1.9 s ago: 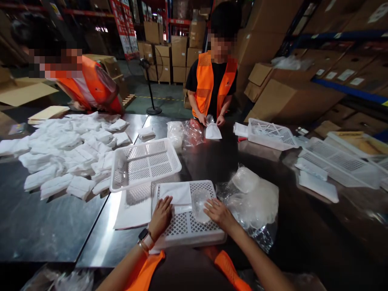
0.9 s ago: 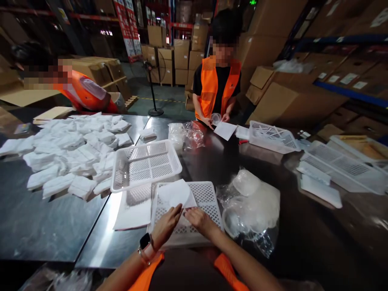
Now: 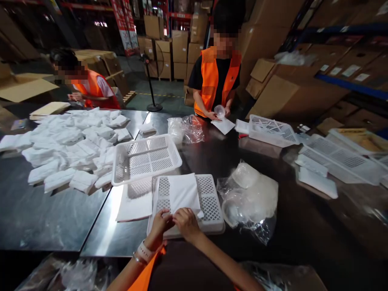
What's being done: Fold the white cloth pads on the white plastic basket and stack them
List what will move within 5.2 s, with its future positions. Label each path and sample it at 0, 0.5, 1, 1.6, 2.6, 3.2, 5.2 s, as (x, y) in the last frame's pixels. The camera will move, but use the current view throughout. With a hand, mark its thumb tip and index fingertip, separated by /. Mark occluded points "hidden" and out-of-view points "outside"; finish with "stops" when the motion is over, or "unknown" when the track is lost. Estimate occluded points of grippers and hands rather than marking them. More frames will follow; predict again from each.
white cloth pouch: (184, 195) (184, 197) (186, 201) (184, 198) (183, 187) (183, 187) (120, 149)
left hand: (174, 214)/(169, 211) (173, 214)/(167, 211) (164, 212)/(168, 208) (174, 202)/(185, 199) (169, 187)/(171, 195) (173, 193)/(175, 198) (129, 172)/(141, 173)
right hand: (172, 217)/(174, 220) (207, 212)/(198, 210) unknown

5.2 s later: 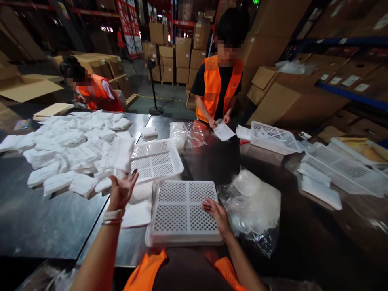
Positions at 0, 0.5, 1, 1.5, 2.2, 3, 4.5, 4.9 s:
white cloth pouch: (137, 209) (137, 209) (137, 206) (141, 204) (175, 203) (178, 204) (191, 202) (191, 204)
clear round plastic lid: hidden hidden (237, 216) (235, 217) (234, 218) (211, 202) hidden hidden
left hand: (130, 178)/(142, 179) (130, 220)/(135, 217) (134, 215)/(138, 215) (139, 204)/(141, 204) (171, 219)/(181, 217) (171, 218)/(177, 218) unknown
right hand: (214, 202)/(203, 202) (230, 232)/(227, 229) (235, 219)/(236, 222) (239, 214)/(239, 215) (236, 230)/(232, 231) (209, 209)/(207, 207) (182, 230)/(181, 229) (182, 229)/(180, 231)

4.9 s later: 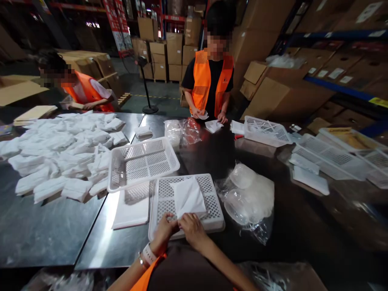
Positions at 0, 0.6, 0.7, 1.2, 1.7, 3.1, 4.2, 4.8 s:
left hand: (181, 220)/(172, 217) (175, 218)/(166, 214) (176, 220)/(167, 215) (171, 220)/(168, 213) (164, 217)/(168, 214) (175, 210)/(184, 209) (172, 189)/(173, 196) (171, 191)/(173, 198)
right hand: (181, 224)/(180, 226) (202, 222)/(200, 225) (179, 228)/(178, 223) (208, 223)/(204, 228) unknown

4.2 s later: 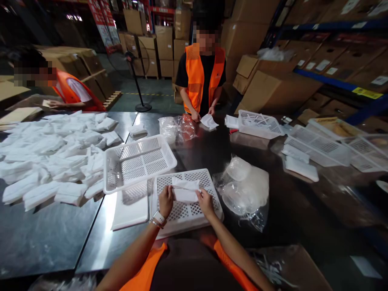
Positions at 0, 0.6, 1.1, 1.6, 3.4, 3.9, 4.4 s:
white cloth pouch: (131, 207) (131, 207) (131, 207) (131, 207) (131, 207) (133, 206) (139, 199)
right hand: (196, 190)/(196, 196) (198, 188)/(199, 198) (196, 189)/(196, 196) (198, 188)/(200, 188) (236, 205)/(230, 201) (240, 198)/(233, 195) (235, 192)/(236, 196)

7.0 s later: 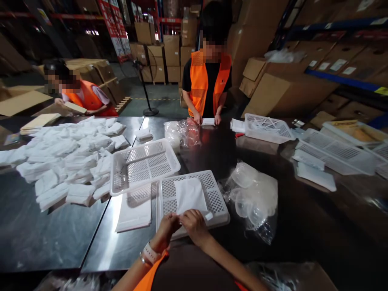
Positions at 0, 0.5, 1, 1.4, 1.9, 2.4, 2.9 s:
right hand: (179, 219)/(181, 222) (208, 213)/(206, 219) unknown

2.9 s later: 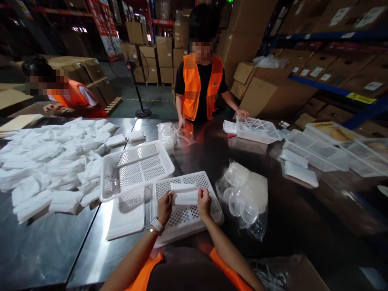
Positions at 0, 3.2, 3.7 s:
white cloth pouch: (126, 217) (130, 213) (180, 199)
clear round plastic lid: hidden (225, 192) (211, 204)
left hand: (171, 192)/(174, 193) (129, 208)/(130, 212) (178, 216)/(182, 214)
right hand: (201, 189)/(198, 192) (230, 192)/(229, 196) (213, 208)/(213, 211)

